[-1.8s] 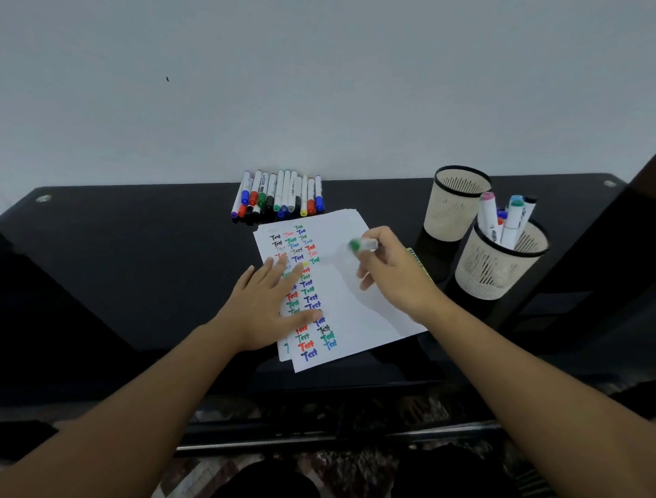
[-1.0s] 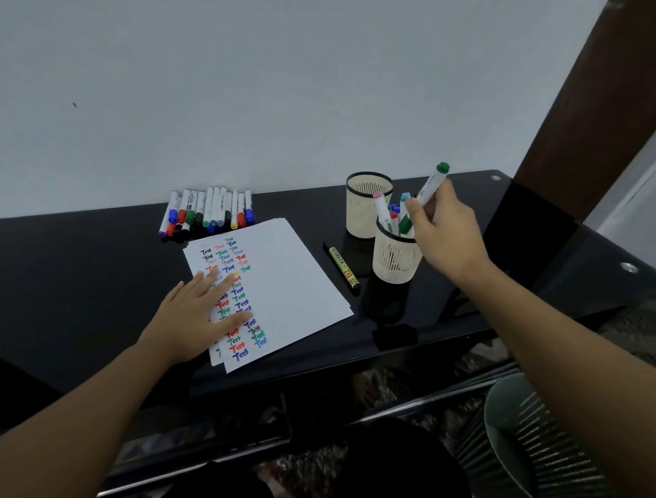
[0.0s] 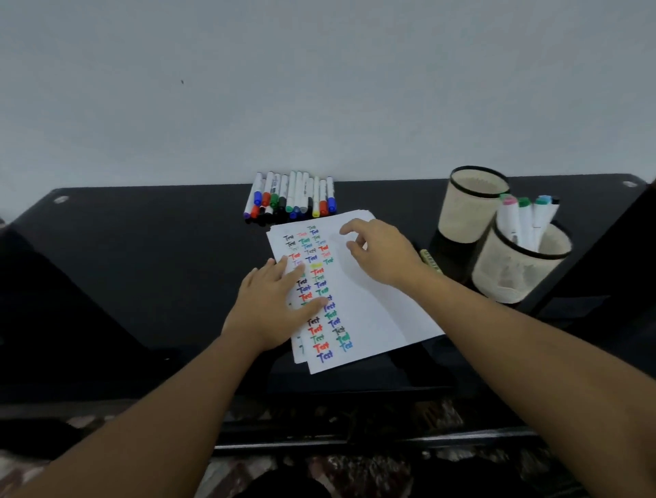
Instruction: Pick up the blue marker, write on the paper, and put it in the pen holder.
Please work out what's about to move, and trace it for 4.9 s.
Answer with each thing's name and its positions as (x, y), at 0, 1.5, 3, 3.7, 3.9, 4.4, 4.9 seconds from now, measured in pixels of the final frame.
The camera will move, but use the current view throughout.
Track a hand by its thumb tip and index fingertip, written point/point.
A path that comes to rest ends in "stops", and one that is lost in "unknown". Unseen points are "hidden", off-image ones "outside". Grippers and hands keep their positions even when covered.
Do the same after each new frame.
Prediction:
blue marker: (331, 195) (343, 243) (326, 279) (341, 250) (362, 239) (364, 251) (361, 253)
blue marker cap: hidden hidden (311, 280) (301, 270) stops
left hand: (325, 297)/(303, 261) (321, 291)/(302, 258) (305, 286)/(306, 272) (302, 286)/(316, 263) (307, 286)/(313, 267) (324, 299)/(314, 267) (325, 299)/(314, 267)
right hand: (348, 238)/(341, 227) (327, 245)/(320, 227) (315, 280)/(317, 269) (344, 262)/(339, 242) (344, 239)/(338, 246) (343, 249)/(344, 272) (340, 252)/(343, 276)

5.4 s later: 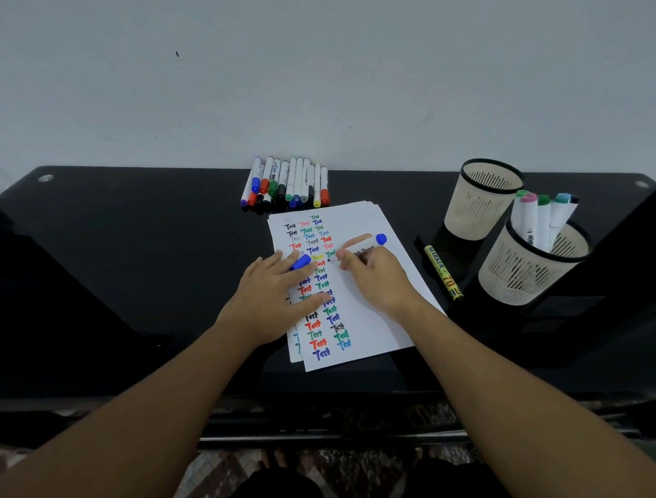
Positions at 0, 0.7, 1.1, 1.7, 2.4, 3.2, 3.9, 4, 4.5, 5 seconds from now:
blue marker: (362, 246) (369, 246) (366, 247) (368, 246) (368, 247) (357, 247) (350, 258) (341, 261) (342, 260) (366, 258)
left hand: (325, 295)/(314, 259) (326, 295)/(315, 260) (325, 295)/(315, 260) (325, 295)/(314, 259) (325, 295)/(314, 260) (296, 262)/(295, 246) (294, 263)/(298, 242) (300, 266)/(303, 245) (311, 266)/(295, 224) (323, 280)/(306, 256)
right hand: (340, 248)/(342, 270) (349, 243)/(351, 269) (347, 246)/(348, 268) (349, 246)/(350, 267) (349, 244)/(350, 268) (360, 244)/(347, 222) (351, 261)/(341, 250) (344, 263)/(333, 251) (334, 260)/(323, 229) (358, 257)/(343, 230)

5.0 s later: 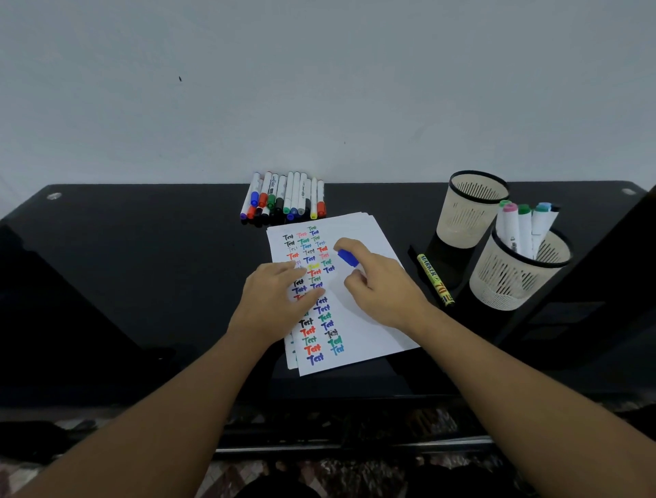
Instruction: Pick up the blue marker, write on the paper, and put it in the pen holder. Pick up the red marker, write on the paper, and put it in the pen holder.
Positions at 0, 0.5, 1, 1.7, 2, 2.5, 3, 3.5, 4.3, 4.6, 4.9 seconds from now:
blue marker: (360, 267) (376, 270) (557, 221) (546, 236) stops
red marker: (321, 198) (321, 198) (321, 198) (321, 198) (321, 198) (321, 198) (321, 198) (324, 196) (329, 207) (324, 255) (318, 270)
left hand: (319, 289)/(303, 266) (337, 308)/(318, 263) (337, 311)/(318, 264) (337, 311)/(317, 266) (338, 310)/(316, 267) (312, 291)/(292, 255) (307, 291)/(292, 258) (307, 289)/(293, 256) (307, 289)/(292, 256) (302, 282)/(287, 248) (295, 280)/(289, 250)
right hand: (352, 267)/(337, 241) (373, 268)/(377, 255) (526, 222)/(527, 231) (545, 234)/(549, 238) (542, 224)/(570, 207) (367, 252)/(366, 242) (331, 220)/(318, 207) (328, 209)/(328, 208) (332, 213)/(324, 198) (319, 256)/(321, 253) (314, 268)/(316, 262)

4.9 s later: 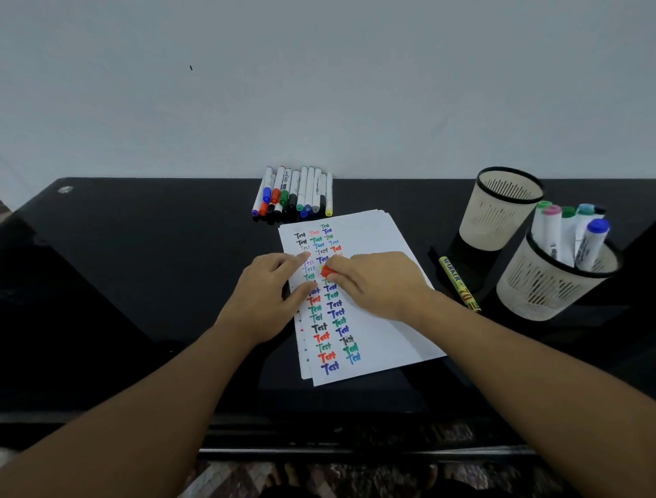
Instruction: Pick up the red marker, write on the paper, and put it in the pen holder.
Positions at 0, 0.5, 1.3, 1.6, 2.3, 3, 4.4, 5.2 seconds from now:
red marker: (333, 272) (327, 274) (351, 249) (356, 265) (383, 262) (373, 264) (379, 262) (379, 262)
red marker cap: hidden (321, 274) (307, 273) (309, 277) stops
left hand: (310, 283)/(303, 250) (307, 283)/(307, 255) (300, 279)/(300, 267) (308, 283)/(314, 248) (309, 283)/(309, 260) stops
right hand: (330, 270)/(332, 263) (319, 274)/(327, 270) (352, 249)/(338, 239) (360, 273)/(355, 249) (358, 261)/(358, 269) (353, 266)/(352, 277) (358, 263)/(360, 280) (360, 264)/(360, 279)

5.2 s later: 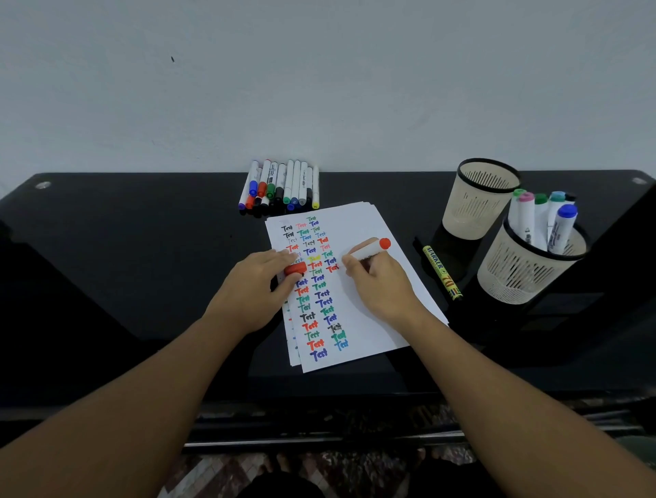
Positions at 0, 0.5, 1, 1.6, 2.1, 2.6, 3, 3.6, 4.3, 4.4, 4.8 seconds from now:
red marker: (365, 252) (368, 252) (340, 252) (334, 257) (328, 261) (320, 263) (326, 250) (353, 250) (426, 248) (464, 247) (649, 196)
left hand: (297, 275)/(295, 252) (292, 272)/(289, 259) (289, 271)/(288, 258) (288, 267)/(286, 255) (290, 270)/(291, 257) (291, 273)/(291, 257) (306, 280)/(281, 227) (308, 286)/(290, 256) (331, 315)/(311, 262) stops
right hand: (346, 254)/(347, 269) (356, 257)/(345, 237) (336, 254)/(336, 230) (339, 258)/(329, 247) (339, 261)/(328, 252) (316, 262)/(312, 248) (323, 254)/(314, 227) (346, 250)/(333, 223) (415, 248)/(418, 277) (446, 247)/(444, 261) (615, 200)/(634, 208)

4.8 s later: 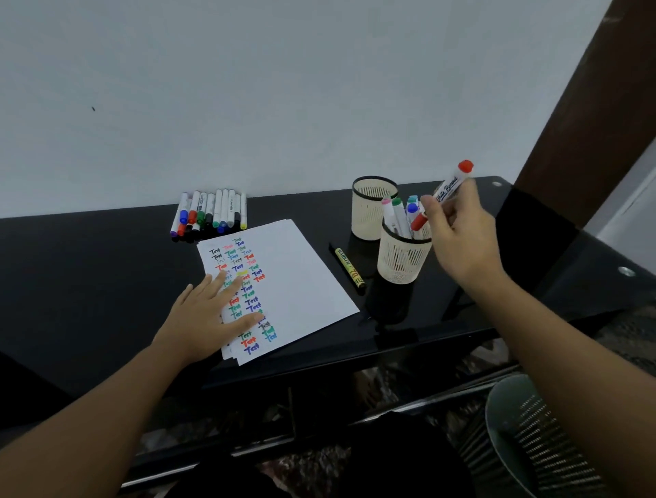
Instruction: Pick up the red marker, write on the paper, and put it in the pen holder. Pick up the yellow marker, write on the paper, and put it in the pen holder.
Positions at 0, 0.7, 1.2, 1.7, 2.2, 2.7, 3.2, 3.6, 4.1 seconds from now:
red marker: (444, 193) (416, 222) stops
yellow marker: (244, 211) (244, 211) (244, 211) (244, 211) (243, 208) (246, 208) (247, 266) (271, 266) (242, 275)
left hand: (256, 315)/(239, 275) (256, 314)/(239, 275) (256, 308)/(235, 275) (233, 291)/(219, 265) (229, 289)/(220, 265) (231, 289)/(220, 265) (231, 289)/(218, 266) (229, 289)/(218, 265) (226, 287)/(217, 261)
right hand: (426, 197)/(440, 202) (411, 226)/(420, 227) (366, 220)/(385, 212) (272, 248)/(262, 239) (258, 228)/(237, 222) (253, 216)/(246, 211) (249, 263)/(225, 246) (257, 272)/(251, 260) (239, 271)/(249, 273)

